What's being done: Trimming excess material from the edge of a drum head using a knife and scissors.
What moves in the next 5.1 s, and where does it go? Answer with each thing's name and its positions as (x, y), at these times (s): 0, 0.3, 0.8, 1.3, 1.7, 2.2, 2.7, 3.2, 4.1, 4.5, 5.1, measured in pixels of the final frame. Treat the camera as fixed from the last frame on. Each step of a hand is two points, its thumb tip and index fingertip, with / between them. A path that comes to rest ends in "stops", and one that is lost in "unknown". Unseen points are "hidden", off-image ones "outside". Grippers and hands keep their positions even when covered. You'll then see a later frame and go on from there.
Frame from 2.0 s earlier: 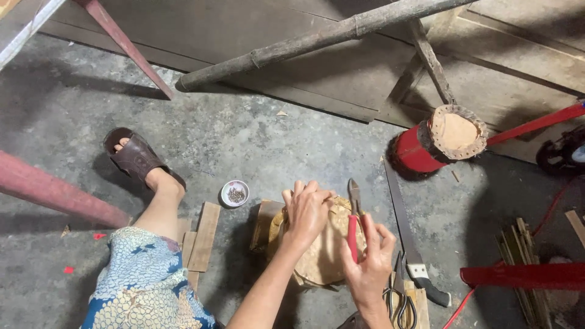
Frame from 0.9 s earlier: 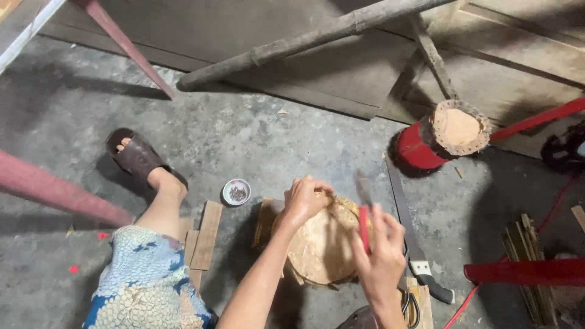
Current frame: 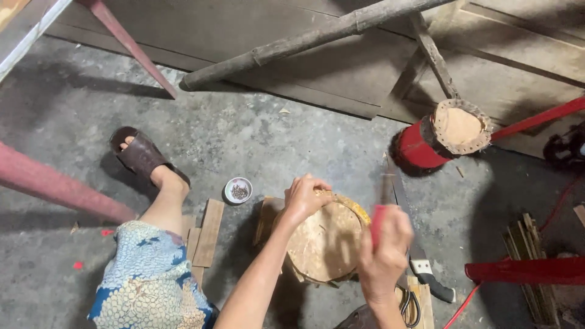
red-handled pliers: (381, 207) (369, 201) (342, 207) (403, 266) (387, 275) (397, 280) stops
yellow patterned strip: (352, 205) (349, 202) (354, 207) (357, 210) (360, 211) (361, 212) (371, 232) (369, 229) stops
left hand: (333, 197)/(332, 193) (328, 199)/(331, 192) (332, 200)/(331, 191) (330, 200)/(334, 194) (329, 200)/(336, 192) (330, 199)/(335, 192) (330, 199)/(336, 193) (331, 198)/(336, 191) (332, 197)/(336, 192) (355, 200)/(337, 188) (343, 199)/(333, 177)
right hand: (369, 228)/(387, 209) (356, 226)/(379, 202) (340, 234)/(349, 208) (393, 270)/(411, 267) (377, 287)/(394, 276) (365, 244)/(362, 230) (378, 259)/(372, 254) (367, 257)/(373, 237) stops

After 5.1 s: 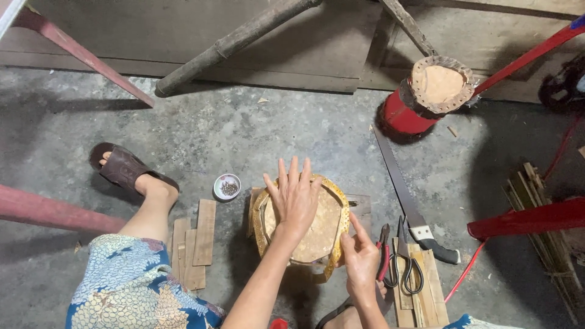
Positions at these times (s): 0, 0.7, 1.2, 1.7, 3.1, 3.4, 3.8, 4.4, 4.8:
left hand: (320, 179)/(307, 159) (319, 198)/(317, 193) (333, 289)/(324, 290) (320, 267)/(307, 253) (321, 239)/(341, 222) (319, 244)/(340, 220) (334, 242)/(334, 241) (323, 244)/(335, 235) (324, 242)/(331, 242)
right hand: (345, 233)/(353, 213) (344, 231)/(354, 212) (344, 232)/(351, 214) (344, 231)/(353, 213) (345, 235)/(349, 224) (345, 237)/(348, 228) (333, 240)/(339, 226) (334, 243)/(337, 231) (331, 256)/(326, 250)

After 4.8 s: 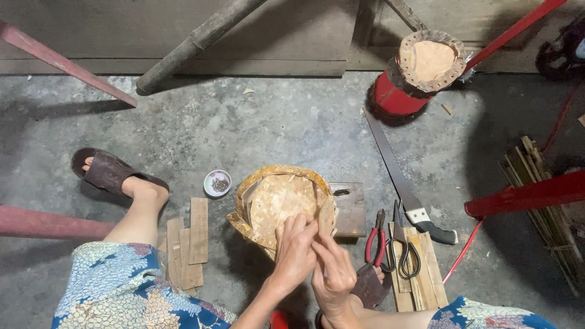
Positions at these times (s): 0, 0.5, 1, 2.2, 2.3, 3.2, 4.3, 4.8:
left hand: (314, 234)/(321, 234) (308, 238)/(329, 207) (310, 239)/(327, 217) (328, 238)/(332, 217) (327, 236)/(332, 216) (323, 186)/(320, 169) (320, 182)/(320, 169) (317, 182)/(320, 168)
right hand: (320, 248)/(315, 242) (334, 244)/(334, 231) (336, 226)/(340, 220) (337, 222)/(337, 205) (335, 222)/(337, 205) (337, 220)/(339, 204) (330, 220)/(341, 202) (332, 221)/(342, 207)

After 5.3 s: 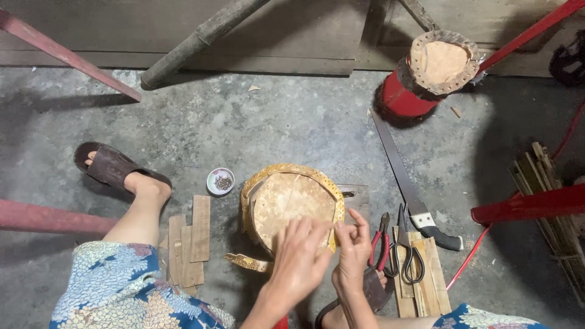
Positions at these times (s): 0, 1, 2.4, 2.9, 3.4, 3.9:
left hand: (322, 250)/(333, 230) (346, 243)/(339, 226) (347, 241)/(341, 216) (334, 241)/(336, 224) (303, 206)/(305, 199) (219, 183)/(226, 182)
right hand: (337, 224)/(349, 210) (337, 226)/(346, 215) (362, 216)/(365, 211) (343, 227)/(346, 220) (342, 224)/(352, 216) (344, 220)/(354, 214)

